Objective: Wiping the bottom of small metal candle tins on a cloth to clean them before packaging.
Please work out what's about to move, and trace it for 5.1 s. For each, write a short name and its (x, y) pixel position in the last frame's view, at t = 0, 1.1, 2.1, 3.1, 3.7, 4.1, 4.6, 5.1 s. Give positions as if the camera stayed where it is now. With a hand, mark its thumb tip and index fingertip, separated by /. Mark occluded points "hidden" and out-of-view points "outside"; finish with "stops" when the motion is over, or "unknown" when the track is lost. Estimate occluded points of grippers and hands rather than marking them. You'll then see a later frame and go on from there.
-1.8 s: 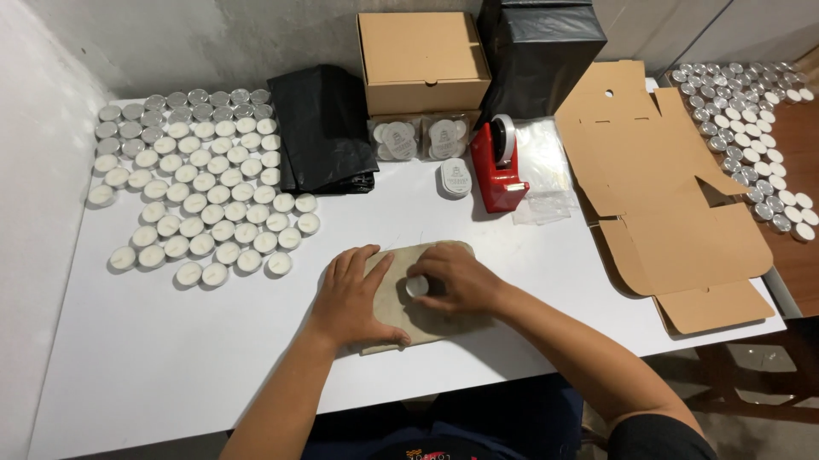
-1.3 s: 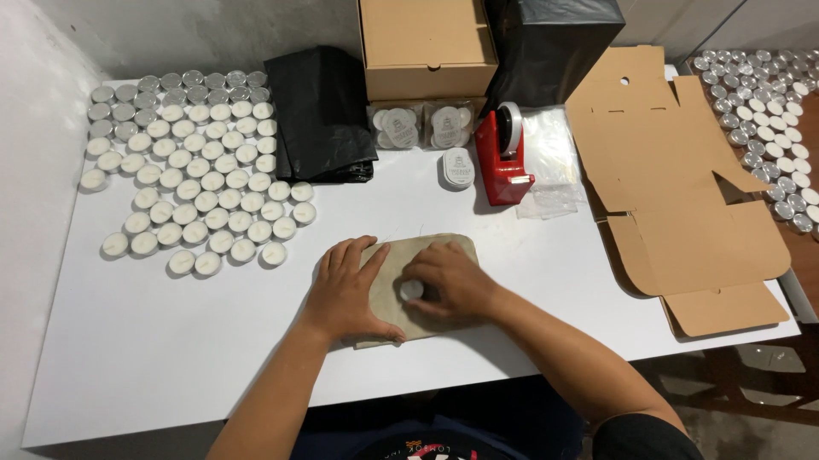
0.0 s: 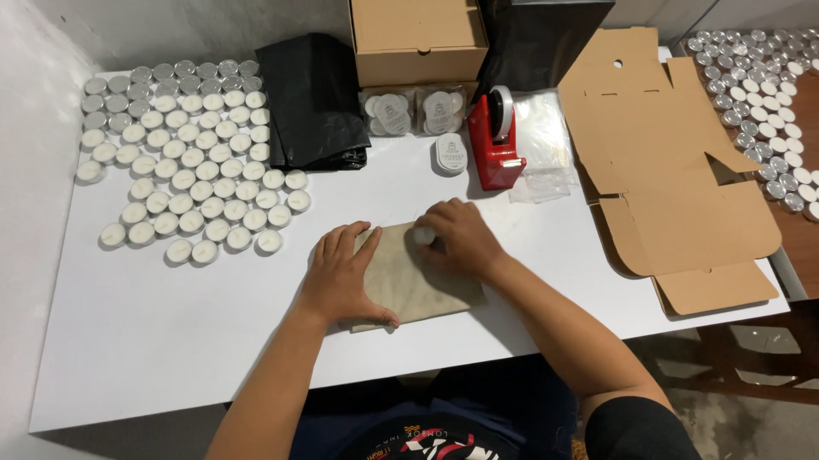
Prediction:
white tealight candle in a metal tin: (424, 235) (420, 244) (398, 291) (422, 243) (411, 273) (416, 262) (411, 262) (425, 242)
right hand: (425, 251)/(417, 226) (419, 258)/(413, 236) (396, 305)/(388, 282) (421, 257)/(413, 233) (412, 287)/(400, 265) (415, 276)/(402, 255) (408, 276)/(400, 255) (421, 252)/(417, 232)

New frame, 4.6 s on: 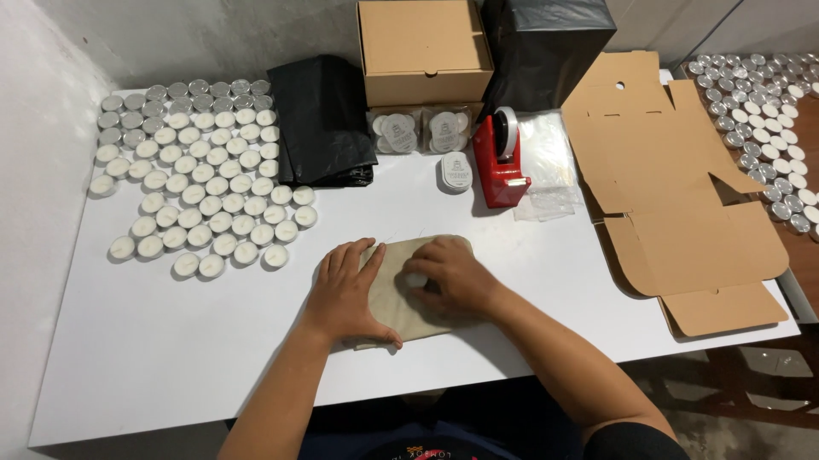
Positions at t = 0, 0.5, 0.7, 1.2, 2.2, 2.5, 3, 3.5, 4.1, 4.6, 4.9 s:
white tealight candle in a metal tin: (416, 279) (429, 258) (406, 307) (408, 301) (427, 260) (411, 274) (411, 279) (412, 289) (414, 294) (413, 295) (415, 275)
right hand: (412, 292)/(404, 272) (426, 268)/(421, 249) (401, 321)/(395, 300) (405, 313)/(395, 295) (421, 270)/(418, 249) (413, 292)/(411, 267) (407, 288)/(408, 268) (411, 300)/(407, 277) (409, 305)/(405, 283) (410, 309)/(404, 288) (415, 272)/(408, 264)

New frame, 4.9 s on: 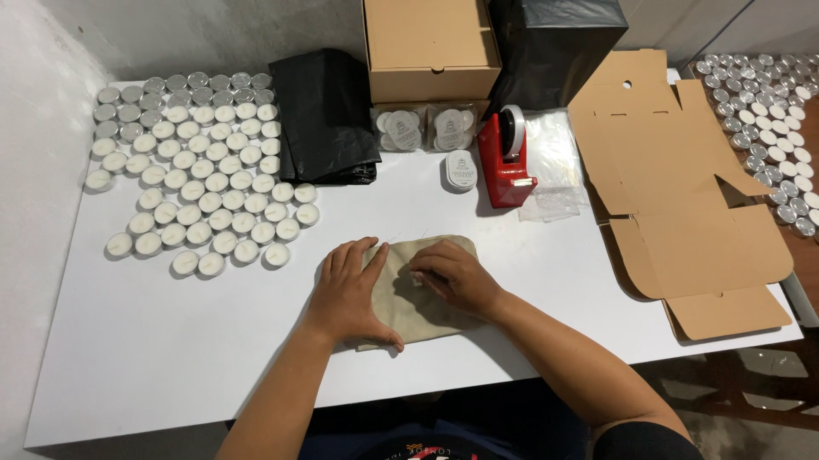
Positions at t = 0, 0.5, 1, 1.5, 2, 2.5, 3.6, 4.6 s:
white tealight candle in a metal tin: (418, 277) (415, 275) (417, 289) (417, 297) (412, 283) stops
right hand: (419, 273)/(411, 266) (415, 277)/(407, 262) (413, 296)/(407, 276) (415, 311)/(411, 288) (413, 295)/(406, 271) (410, 303)/(405, 265) (412, 299)/(415, 276) (404, 300)/(419, 274)

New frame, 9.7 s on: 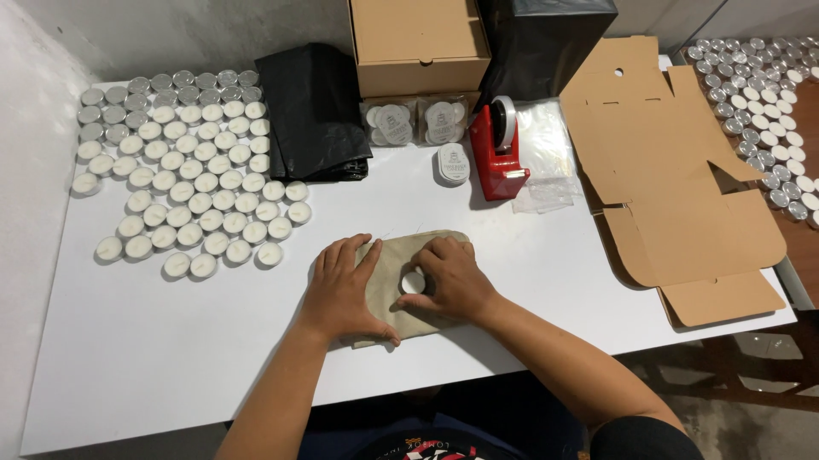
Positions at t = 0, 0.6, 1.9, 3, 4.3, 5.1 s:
right hand: (398, 303)/(414, 268) (408, 302)/(407, 273) (406, 297)/(412, 270) (404, 303)/(405, 261) (399, 289)/(410, 266) (406, 288)/(404, 266)

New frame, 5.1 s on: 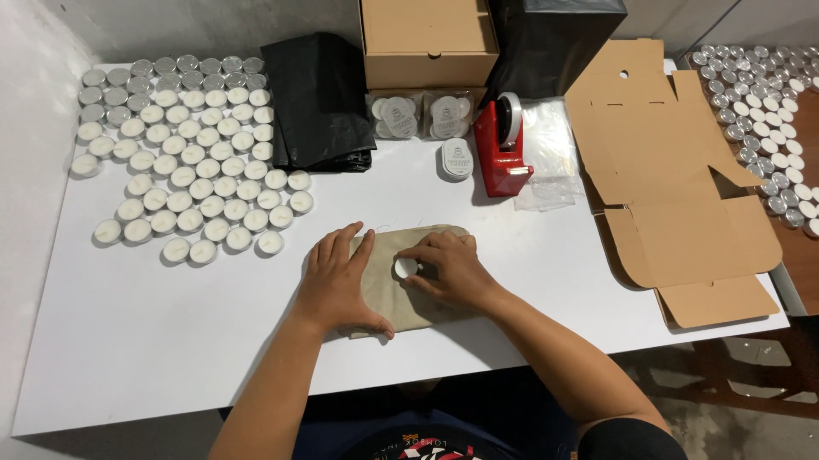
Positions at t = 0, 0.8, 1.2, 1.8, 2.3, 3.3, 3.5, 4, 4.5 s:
right hand: (406, 280)/(404, 258) (400, 280)/(403, 245) (398, 272)/(408, 248) (395, 273)/(399, 238) (398, 268)/(399, 241) (403, 267)/(404, 244) (393, 262)/(409, 241) (395, 261)/(411, 239) (395, 269)/(411, 240)

